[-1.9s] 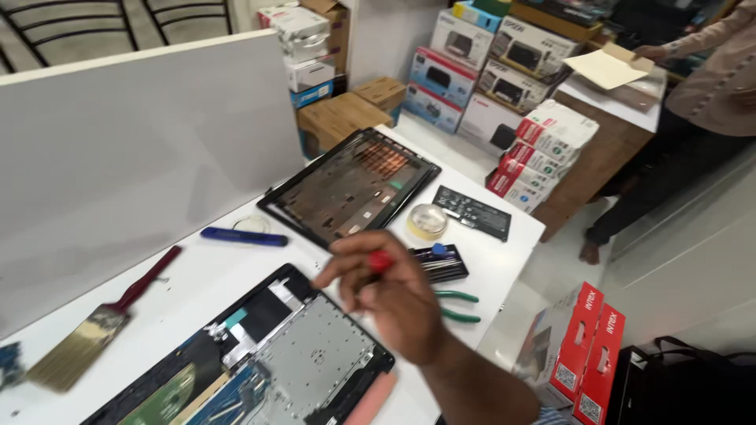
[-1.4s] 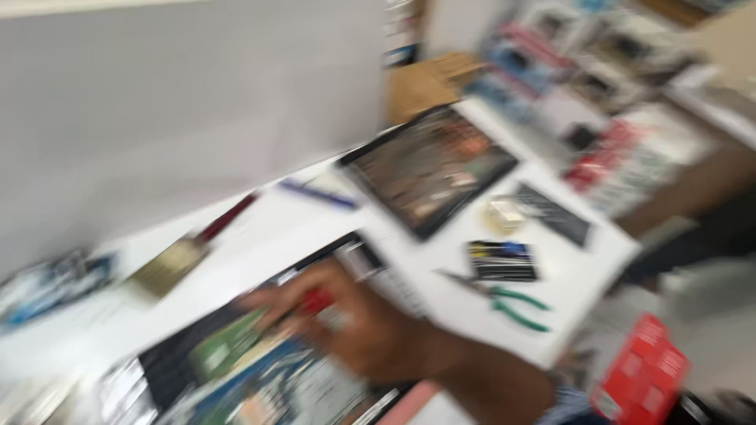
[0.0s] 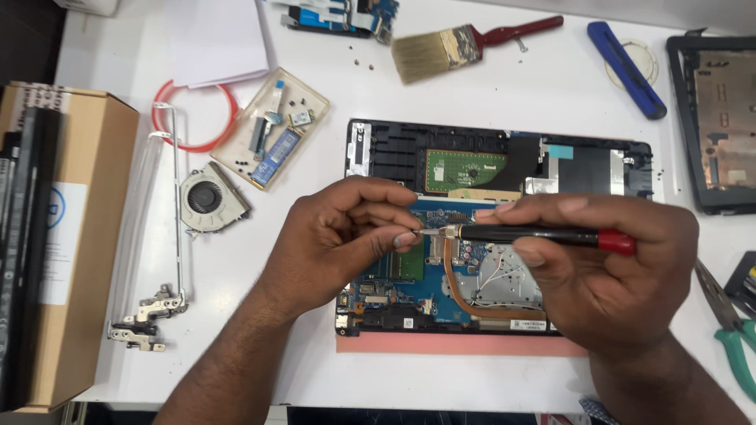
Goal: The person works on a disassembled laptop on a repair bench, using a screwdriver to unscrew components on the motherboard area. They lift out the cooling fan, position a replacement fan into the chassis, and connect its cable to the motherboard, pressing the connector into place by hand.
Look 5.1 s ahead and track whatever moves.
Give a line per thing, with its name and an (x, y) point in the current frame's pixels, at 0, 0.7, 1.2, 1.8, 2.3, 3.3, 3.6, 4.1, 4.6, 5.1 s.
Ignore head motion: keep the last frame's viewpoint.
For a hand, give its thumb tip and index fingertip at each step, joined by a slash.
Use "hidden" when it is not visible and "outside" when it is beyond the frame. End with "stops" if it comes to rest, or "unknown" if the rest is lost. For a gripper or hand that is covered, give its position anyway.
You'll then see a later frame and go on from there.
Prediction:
black screwdriver with red cap: (532, 236) (674, 190) (663, 201) (678, 195) (651, 198) (613, 192) (614, 187) (615, 184) (608, 181) (612, 193)
left hand: (398, 234)/(406, 198) (376, 197)/(369, 162) (374, 190)/(368, 162) (531, 279)/(526, 227) (535, 280)/(529, 222) (525, 291)/(528, 210) (522, 296)/(528, 206) (521, 296)/(532, 203) (524, 297)/(530, 205) (526, 300)/(532, 206)
right hand: (525, 247)/(577, 197) (641, 197)/(644, 187) (638, 205)/(724, 169) (650, 203)/(743, 163) (623, 206)/(700, 167) (591, 200)/(649, 148) (586, 195)/(641, 140) (570, 196)/(627, 142) (573, 198)/(621, 142) (572, 204)/(635, 151)

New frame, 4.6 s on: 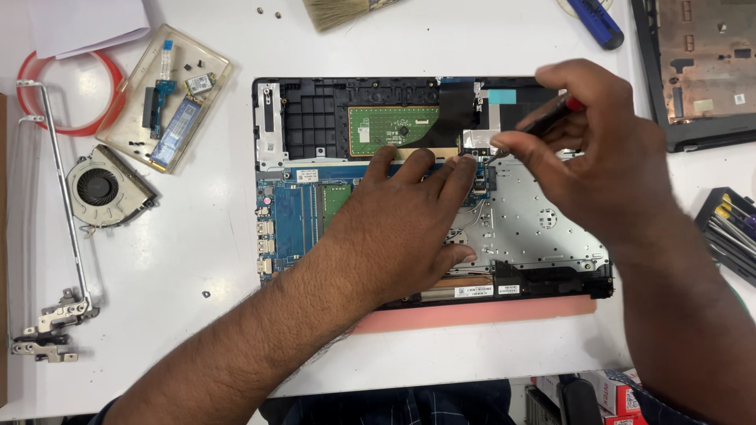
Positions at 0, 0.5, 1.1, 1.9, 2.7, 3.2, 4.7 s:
black screwdriver with red cap: (540, 124) (543, 138) (540, 133) (626, 152) (560, 160) (573, 158) (415, 299)
left hand: (464, 260)/(465, 160) (467, 264)/(467, 161) (467, 266)/(463, 165) (269, 169)/(241, 116) (266, 185)/(261, 145) (269, 187)/(263, 140) (357, 283)/(359, 269)
right hand: (508, 148)/(548, 76) (506, 155)/(559, 85) (510, 154)/(555, 85) (599, 150)/(611, 139) (555, 193)/(565, 180) (566, 220)/(580, 203) (411, 301)/(385, 270)

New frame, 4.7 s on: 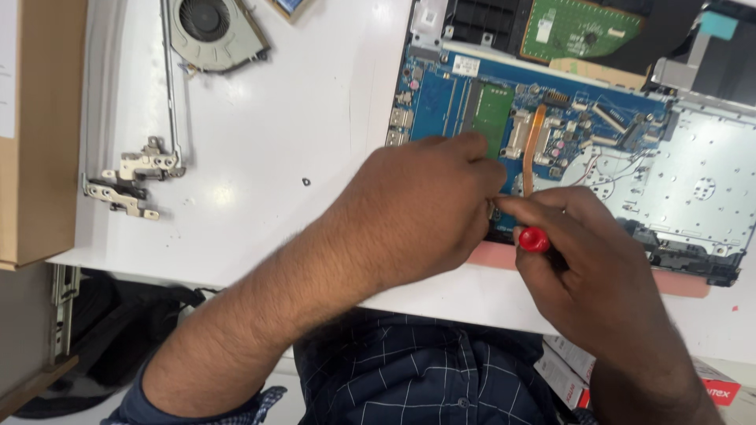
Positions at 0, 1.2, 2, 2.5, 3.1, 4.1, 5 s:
black screwdriver with red cap: (534, 240) (546, 261) (639, 299) (644, 307) (648, 308) (588, 282) (583, 222)
left hand: (480, 208)/(482, 192) (487, 200)/(485, 192) (486, 210)/(499, 180) (483, 196)/(485, 185) (475, 201)/(468, 179) (480, 201)/(471, 180) (490, 256)/(487, 210)
right hand: (525, 241)/(506, 202) (544, 264)/(494, 210) (610, 265)/(570, 227) (616, 274)/(575, 233) (614, 268)/(575, 232) (578, 265)/(532, 225) (593, 204)/(514, 188)

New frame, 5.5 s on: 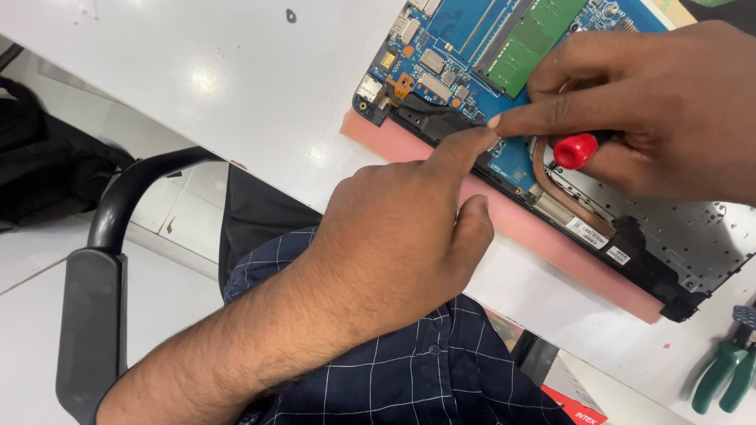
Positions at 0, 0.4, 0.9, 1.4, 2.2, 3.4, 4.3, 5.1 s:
black screwdriver with red cap: (579, 149) (562, 190) (565, 186) (573, 183) (563, 167) (558, 176) (534, 205) (533, 204)
left hand: (476, 209)/(473, 140) (465, 213)/(471, 127) (471, 232)/(474, 130) (471, 214)/(476, 130) (464, 218)/(486, 134) (458, 190)/(456, 112) (441, 108)/outside (439, 111)/outside
right hand: (575, 137)/(517, 119) (575, 181)/(514, 128) (577, 167)/(518, 123) (575, 166)/(517, 124) (558, 169)/(521, 125) (547, 177)/(513, 135) (531, 192)/(500, 144) (537, 218)/(495, 151)

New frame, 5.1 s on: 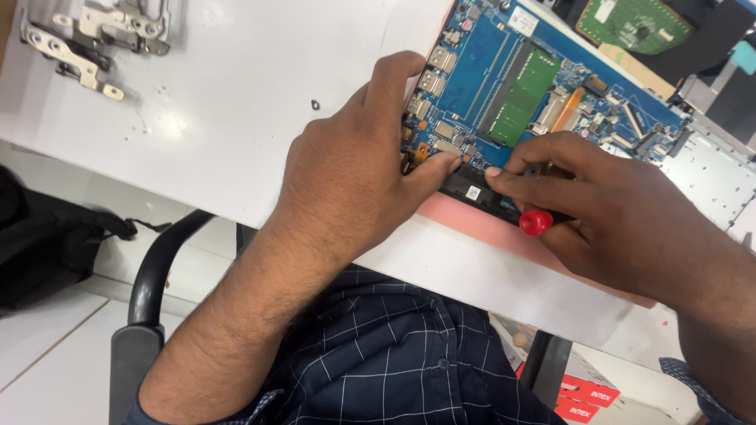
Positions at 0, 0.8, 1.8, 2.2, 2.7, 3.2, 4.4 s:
black screwdriver with red cap: (537, 222) (675, 301) (605, 205) (589, 229) (578, 255) (584, 244) (628, 228)
thin white antenna wires: hidden (588, 178) (588, 178) (588, 178) (588, 178) (624, 180) (599, 200)
left hand: (452, 161)/(414, 66) (417, 174)/(402, 74) (427, 141)/(392, 69) (427, 121)/(385, 33) (622, 163)/(634, 106) (624, 176)/(617, 149) (616, 171)/(646, 117)
right hand: (543, 233)/(498, 181) (692, 285)/(704, 258) (600, 218)/(609, 170) (591, 236)/(605, 193) (579, 252)/(599, 219) (586, 234)/(602, 208) (626, 195)/(651, 180)

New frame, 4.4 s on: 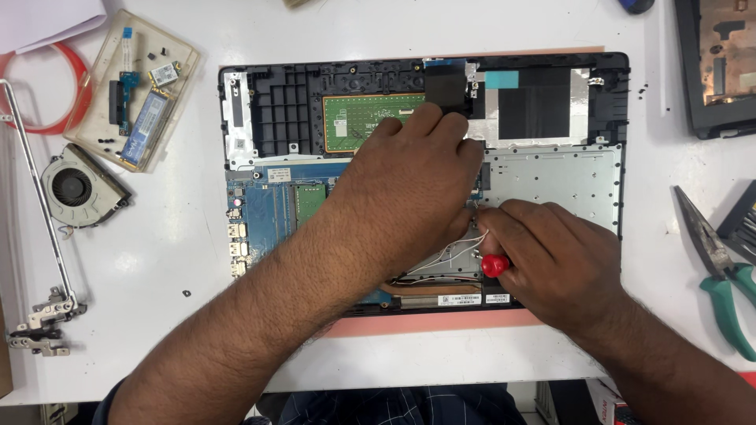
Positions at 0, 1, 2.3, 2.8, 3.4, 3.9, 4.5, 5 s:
black screwdriver with red cap: (494, 266) (520, 258) (640, 205) (649, 208) (610, 209) (594, 153) (682, 119) (659, 154)
thin white antenna wires: (461, 247) (486, 232) (398, 215) (438, 234) (432, 203) (435, 199) (404, 205) (404, 205)
left hand: (462, 215)/(453, 162) (452, 236)/(462, 212) (376, 260)/(373, 234) (382, 266)/(399, 228) (377, 262)/(392, 216) (389, 259)/(398, 218) (333, 246)/(329, 210) (130, 214)/(33, 133)
right hand: (481, 233)/(487, 214) (517, 245)/(491, 213) (595, 214)/(594, 177) (626, 224)/(618, 186) (565, 203)/(562, 160) (535, 150)/(537, 114) (662, 146)/(669, 117) (700, 167)/(709, 145)

